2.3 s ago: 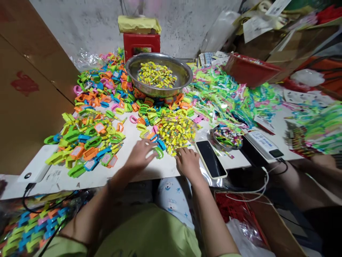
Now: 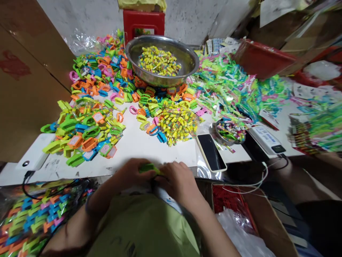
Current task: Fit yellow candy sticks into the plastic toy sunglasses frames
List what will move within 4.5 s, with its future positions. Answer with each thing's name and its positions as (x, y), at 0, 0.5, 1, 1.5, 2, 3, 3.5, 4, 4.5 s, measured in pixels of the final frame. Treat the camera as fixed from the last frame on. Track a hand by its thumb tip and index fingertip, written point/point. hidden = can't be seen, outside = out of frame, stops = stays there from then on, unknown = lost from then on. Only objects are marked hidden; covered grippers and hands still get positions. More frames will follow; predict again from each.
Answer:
blue plastic toy frame: (161, 137) (161, 137) (161, 142) (161, 153) (156, 161) hidden hidden hidden hidden
yellow candy stick: hidden hidden (174, 157) (177, 158) (167, 165) hidden hidden hidden hidden
blue plastic toy frame: (154, 131) (154, 131) (154, 131) (154, 131) (154, 131) (153, 133) (158, 156) (157, 159) (151, 163)
yellow candy stick: hidden hidden hidden hidden hidden (161, 155) (171, 161) (169, 161) (163, 169)
left hand: (153, 168)/(152, 171) (137, 129)/(137, 119) (162, 146)/(160, 144) (164, 158)/(163, 147) (163, 164)/(161, 157) (156, 136)/(157, 128) (160, 161)/(160, 150) (160, 164)/(161, 153) (160, 167)/(159, 163)
right hand: (161, 173)/(162, 170) (170, 146)/(166, 144) (173, 157)/(174, 156) (176, 159)/(173, 156) (166, 168)/(167, 168) (163, 155)/(161, 154) (170, 160)/(170, 158) (170, 163)/(167, 162) (163, 169)/(163, 170)

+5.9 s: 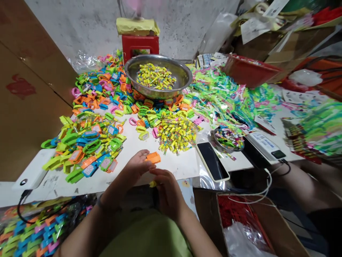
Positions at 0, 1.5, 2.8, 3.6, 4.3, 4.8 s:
orange plastic toy frame: (153, 158) (146, 174) hidden hidden hidden hidden
yellow candy stick: (153, 184) (157, 178) hidden hidden hidden hidden
yellow plastic toy frame: (143, 135) (143, 135) (154, 169) (153, 174) (133, 154) hidden
yellow candy stick: hidden hidden (168, 171) (169, 175) (146, 157) hidden
left hand: (153, 162)/(149, 154) (153, 173)/(152, 164) (159, 176)/(158, 162) (161, 179)/(162, 164) (140, 155)/(136, 149) (144, 114)/(136, 111)
right hand: (162, 182)/(156, 179) (158, 179)/(160, 176) (168, 171)/(164, 168) (168, 176)/(167, 175) (156, 171)/(159, 159) (165, 158)/(166, 158)

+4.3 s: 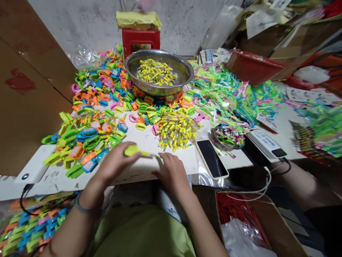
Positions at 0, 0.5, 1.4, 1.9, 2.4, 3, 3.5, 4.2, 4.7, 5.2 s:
bunch of colorful plastic toy frames: (139, 121) (138, 117) (153, 142) (147, 143) stops
green plastic toy frame: hidden hidden (149, 128) (152, 133) (161, 169) (158, 174) (157, 166) (158, 176) (155, 180) (97, 133)
yellow candy stick: hidden hidden (167, 155) (172, 155) (174, 168) (168, 177) (166, 180) (174, 176) (167, 180) (108, 131)
left hand: (140, 152)/(136, 146) (144, 111)/(136, 108) (153, 129)/(150, 124) (151, 135)/(150, 129) (154, 168)/(160, 168) (156, 170)/(155, 179) (157, 168)/(155, 157) (165, 184)/(167, 164) (165, 185)/(166, 170) (108, 131)/(102, 127)
right hand: (155, 168)/(158, 156) (165, 156)/(165, 155) (167, 155)/(167, 156) (174, 158)/(172, 150) (169, 168)/(169, 169) (160, 177)/(163, 180) (161, 180)/(165, 169) (175, 177)/(172, 174) (165, 183)/(170, 184) (169, 159)/(167, 154)

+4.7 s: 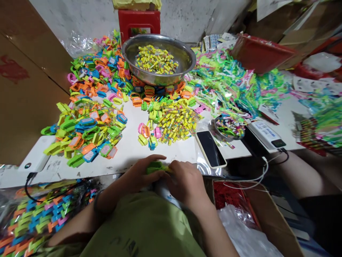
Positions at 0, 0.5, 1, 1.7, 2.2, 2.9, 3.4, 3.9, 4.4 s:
green plastic toy frame: (154, 168) (95, 122) hidden hidden hidden hidden hidden hidden hidden
yellow candy stick: (166, 168) (106, 121) hidden hidden hidden hidden hidden hidden hidden
yellow plastic toy frame: (143, 140) (143, 140) (144, 140) (146, 157) (147, 154) (154, 162) (151, 166) (145, 169) hidden
yellow candy stick: hidden hidden (166, 152) (159, 160) (155, 163) (163, 163) (160, 163) (154, 171) hidden
left hand: (164, 172)/(165, 158) (106, 121)/(100, 117) (144, 142)/(144, 136) (150, 159)/(149, 148) (150, 159)/(150, 144) (162, 170)/(159, 157) (161, 172)/(159, 159) (157, 176)/(157, 172) (108, 123)/(98, 113)
right hand: (164, 171)/(168, 172) (168, 149)/(166, 144) (167, 153)/(165, 151) (159, 161)/(153, 155) (160, 166)/(156, 164) (167, 162)/(164, 161) (165, 164)/(163, 164) (155, 175)/(157, 182) (168, 146)/(166, 143)

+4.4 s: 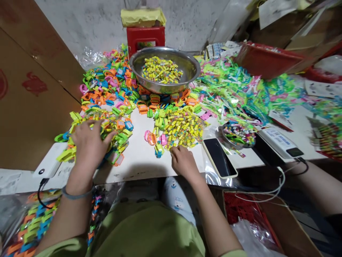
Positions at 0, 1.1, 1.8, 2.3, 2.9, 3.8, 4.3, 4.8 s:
blue plastic toy frame: (158, 153) (158, 156) (158, 168) (159, 169) (161, 170) (133, 198) (128, 199) (125, 200)
yellow plastic toy frame: (159, 148) (163, 179) hidden hidden hidden hidden hidden hidden
yellow candy stick: hidden (170, 154) (172, 162) (174, 165) (172, 160) hidden hidden (172, 163)
left hand: (117, 131)/(107, 122) (149, 151)/(147, 156) (154, 156)/(153, 164) (158, 165)/(152, 171) (161, 167)/(162, 166) (145, 181)/(152, 184) (136, 200)/(139, 212) (133, 200)/(131, 207)
right hand: (174, 153)/(172, 151) (173, 155)/(167, 150) (168, 163)/(171, 160) (168, 168)/(176, 165) (167, 163)/(170, 162) unknown

